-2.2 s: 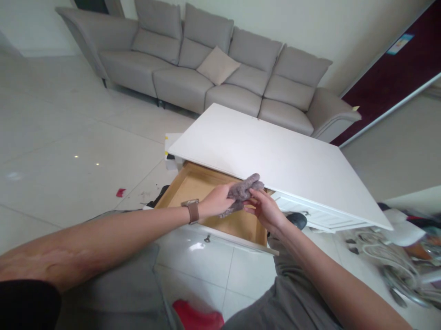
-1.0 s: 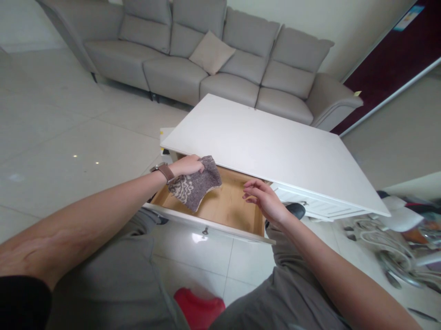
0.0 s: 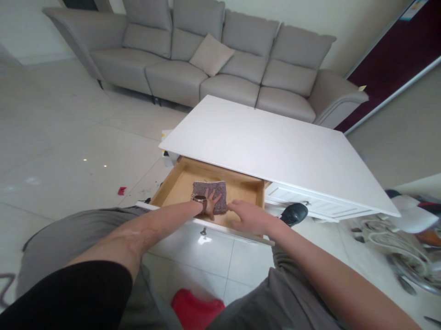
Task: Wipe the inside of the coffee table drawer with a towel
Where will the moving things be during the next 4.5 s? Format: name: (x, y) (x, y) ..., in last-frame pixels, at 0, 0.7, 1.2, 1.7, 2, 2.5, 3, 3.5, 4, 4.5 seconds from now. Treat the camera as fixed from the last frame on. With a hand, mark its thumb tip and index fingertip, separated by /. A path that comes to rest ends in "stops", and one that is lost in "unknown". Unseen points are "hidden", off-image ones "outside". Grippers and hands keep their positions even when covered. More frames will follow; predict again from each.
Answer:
gray-brown patterned towel: (210, 195) (192, 178) (222, 188) (243, 196) (235, 193) (190, 179) (210, 186) (243, 197) (218, 187) (192, 179)
left hand: (215, 223)/(222, 195) (185, 193)/(197, 179) (224, 205)/(230, 187) (254, 202)/(252, 193) (243, 201)/(243, 188) (195, 185)/(196, 173) (219, 194)/(217, 180) (253, 207)/(252, 192) (226, 195)/(224, 181) (200, 186)/(199, 172)
right hand: (232, 223)/(226, 215) (249, 242)/(226, 227) stops

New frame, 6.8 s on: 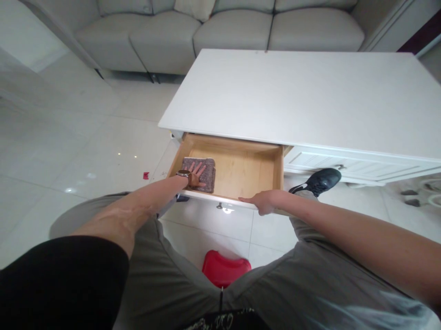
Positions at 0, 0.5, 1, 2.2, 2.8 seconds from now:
gray-brown patterned towel: (199, 174) (198, 173) (204, 159) (214, 163) (174, 140)
left hand: (207, 185)/(206, 169) (205, 182)/(203, 166) (211, 168)/(207, 152) (214, 175)/(220, 162) (166, 151)/(175, 141)

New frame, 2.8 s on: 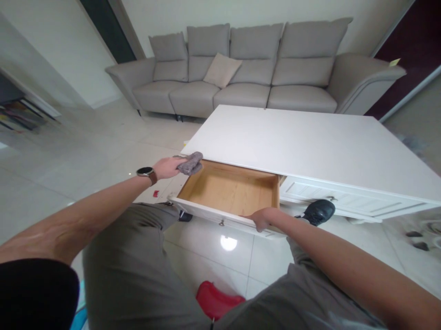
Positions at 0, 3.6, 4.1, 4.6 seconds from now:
gray-brown patterned towel: (191, 164) (199, 173) stops
left hand: (183, 172)/(191, 165) (197, 189)/(200, 177) unknown

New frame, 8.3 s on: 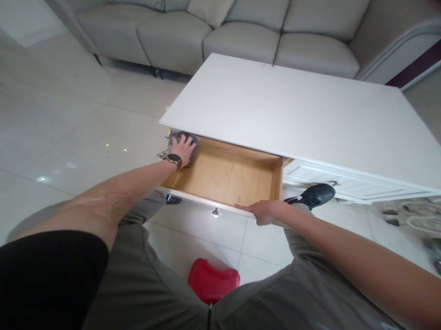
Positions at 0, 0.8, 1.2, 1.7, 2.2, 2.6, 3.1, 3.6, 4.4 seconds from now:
gray-brown patterned towel: (184, 147) hidden hidden hidden hidden (181, 160) (178, 160) (205, 164) (235, 171)
right hand: (262, 224)/(237, 205) (262, 226)/(237, 207) (262, 225)/(237, 206) (263, 225)/(236, 207) (263, 225)/(237, 207) (265, 225)/(239, 207) (267, 227)/(242, 209) (219, 198)/(218, 165) (243, 163)/(243, 160)

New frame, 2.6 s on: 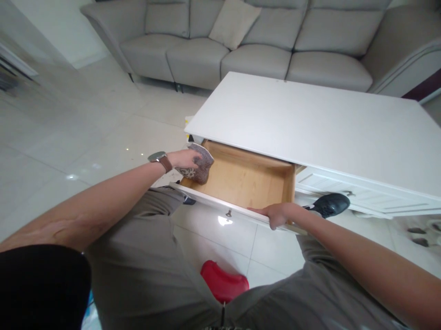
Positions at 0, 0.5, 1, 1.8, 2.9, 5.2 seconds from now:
gray-brown patterned towel: (199, 163) (196, 163) (222, 167) (249, 175) (224, 175) (228, 154)
left hand: (197, 167)/(202, 158) (196, 166)/(192, 162) (224, 164)/(224, 159) (227, 205)/(227, 197) (240, 213)/(244, 208) (239, 211)/(241, 207)
right hand: (277, 229)/(251, 211) (279, 231)/(254, 213) (235, 198)/(234, 168) (256, 168)/(257, 165) (221, 172)/(223, 164) (222, 162)/(213, 159)

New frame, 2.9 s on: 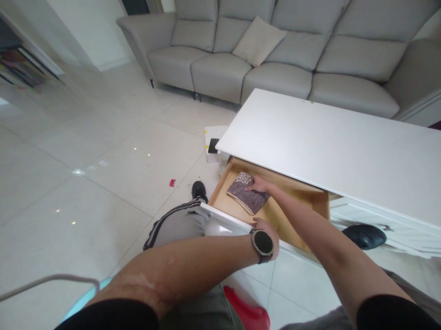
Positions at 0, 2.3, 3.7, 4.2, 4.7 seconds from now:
gray-brown patterned towel: (247, 192) (251, 171) (250, 169) (302, 189) (309, 192)
right hand: (244, 189)/(245, 181) (244, 178)/(234, 174) (244, 176)/(234, 172) (297, 198)/(283, 189) (306, 199)/(292, 192)

